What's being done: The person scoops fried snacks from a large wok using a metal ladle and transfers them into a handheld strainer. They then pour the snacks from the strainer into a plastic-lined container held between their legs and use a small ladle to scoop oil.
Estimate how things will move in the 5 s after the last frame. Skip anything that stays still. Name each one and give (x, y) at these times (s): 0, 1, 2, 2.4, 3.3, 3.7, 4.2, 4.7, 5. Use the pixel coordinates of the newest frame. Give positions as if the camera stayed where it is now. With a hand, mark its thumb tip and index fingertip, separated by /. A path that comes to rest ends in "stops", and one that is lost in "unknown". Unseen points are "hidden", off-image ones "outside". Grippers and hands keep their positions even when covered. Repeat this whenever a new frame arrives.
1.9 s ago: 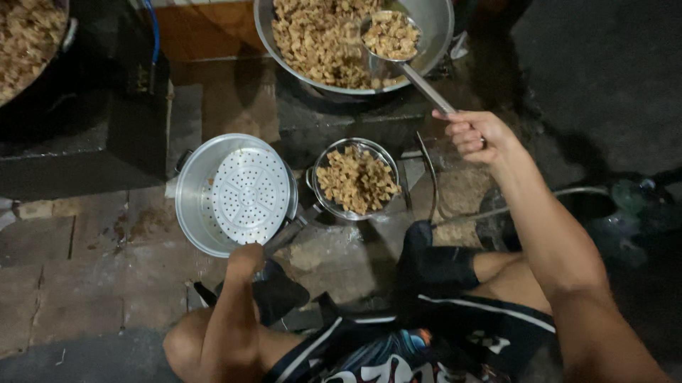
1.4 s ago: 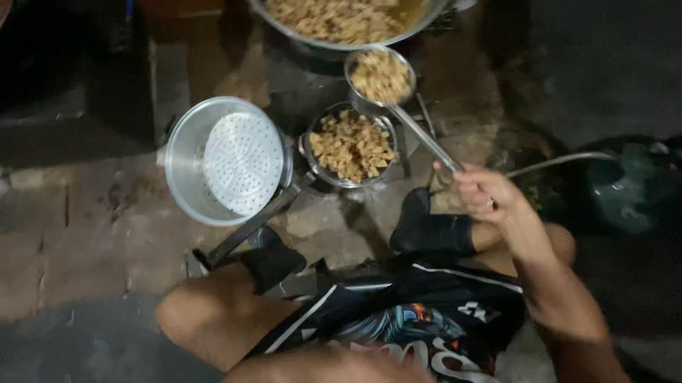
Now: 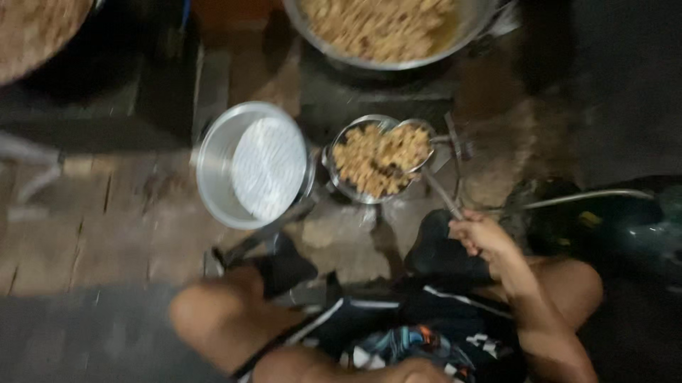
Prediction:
metal ladle: (408, 151) (397, 117) (359, 142) (386, 131) (417, 43) (407, 4) (412, 1) stops
left hand: (391, 341)/(398, 321) (276, 231)/(268, 224) (284, 234)/(276, 221) (282, 236)/(272, 225) (282, 240)/(274, 217) (282, 234)/(271, 218) (278, 233)/(266, 216) (275, 228)/(258, 205) (281, 229)/(263, 205)
right hand: (453, 219)/(455, 215) (430, 208)/(436, 180) (410, 243)/(407, 209) (415, 225)/(425, 197) (494, 169)/(476, 185) (447, 50)/(424, 58) (436, 148)/(420, 149) (438, 163)/(414, 166) (400, 174)/(389, 178)

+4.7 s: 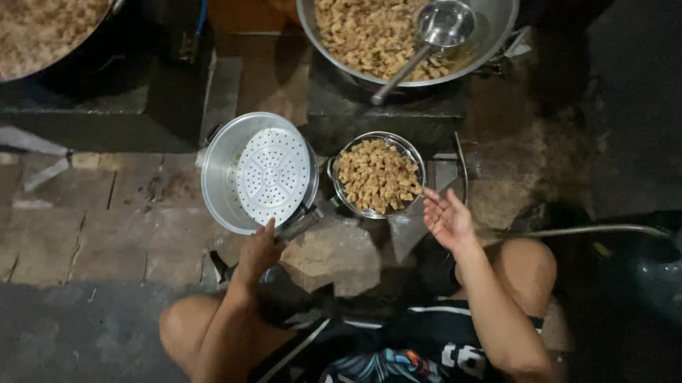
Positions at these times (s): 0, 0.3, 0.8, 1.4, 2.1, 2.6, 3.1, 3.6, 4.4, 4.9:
left hand: (285, 244)/(269, 221) (291, 246)/(274, 221) (296, 243)/(283, 218) (294, 230)/(286, 222) (293, 230)/(285, 218) stops
right hand: (451, 190)/(426, 191) (413, 199)/(401, 202) (406, 233)/(394, 240) (449, 241)/(438, 257) (437, 239)/(428, 254) (437, 239)/(427, 254) (436, 239)/(426, 253) (434, 237)/(424, 252) stops

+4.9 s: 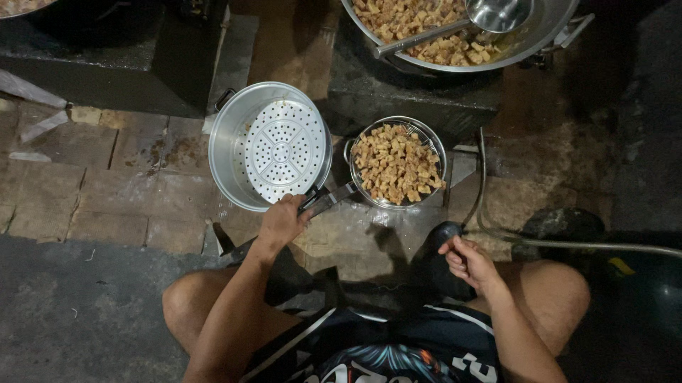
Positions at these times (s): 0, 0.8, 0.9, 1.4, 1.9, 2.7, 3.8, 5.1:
right hand: (458, 237)/(444, 250) (461, 233)/(442, 229) stops

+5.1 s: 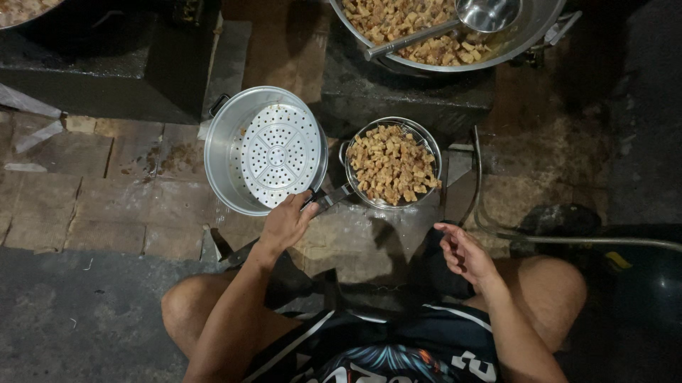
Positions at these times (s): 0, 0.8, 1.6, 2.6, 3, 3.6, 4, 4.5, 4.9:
long-handled metal strainer: (389, 166) (389, 166) (389, 166) (389, 166) (389, 166) (389, 166) (385, 161) (388, 162) (374, 174)
left hand: (314, 204)/(307, 193) (313, 204)/(306, 192) (314, 204)/(306, 192) (314, 205)/(307, 190) (314, 204)/(307, 189) (315, 225)/(297, 199) (306, 226)/(301, 218) (300, 225)/(295, 212) (290, 244)/(290, 225)

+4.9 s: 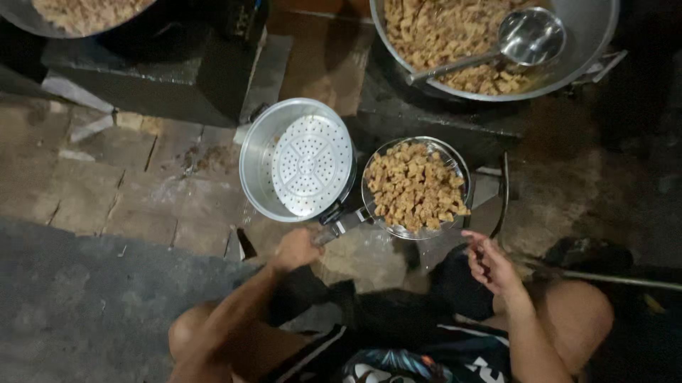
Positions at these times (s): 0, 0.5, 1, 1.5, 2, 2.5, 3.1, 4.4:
metal ladle: (526, 39) (526, 39) (526, 39) (526, 39) (526, 39) (526, 39) (566, 21) (518, 42)
long-handled metal strainer: (412, 189) (395, 189) (275, 147) (264, 132) (360, 167) (416, 182) (436, 170) (424, 174)
left hand: (322, 250)/(323, 231) (297, 254)/(298, 239) (211, 230)/(196, 223) (211, 200)/(203, 198) (254, 234)/(244, 241) (328, 222)/(323, 217) (317, 215)/(321, 206) (325, 223)/(323, 213)
right hand: (489, 238)/(467, 233) (497, 236)/(473, 234) (476, 232)/(455, 229) (486, 241)/(464, 236) (510, 258)/(483, 252) (449, 109)/(416, 120) (508, 77)/(491, 79) (529, 97)/(539, 102)

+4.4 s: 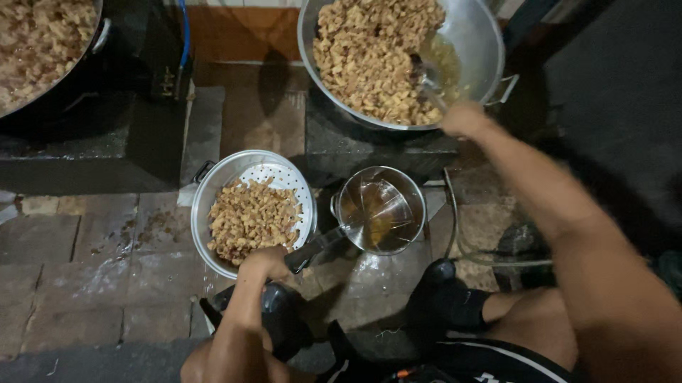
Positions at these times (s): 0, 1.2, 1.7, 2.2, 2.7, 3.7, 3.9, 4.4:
metal ladle: (426, 79) (456, 91) (425, 184) (406, 210) (432, 206) (455, 47) (444, 57) (399, 79)
right hand: (446, 123)/(454, 126) (515, 187)/(527, 192) (475, 277)/(478, 279) (456, 284)/(463, 272) (470, 289)/(466, 300) (474, 97)/(476, 94) (468, 114)/(470, 111) (441, 135)/(431, 134)

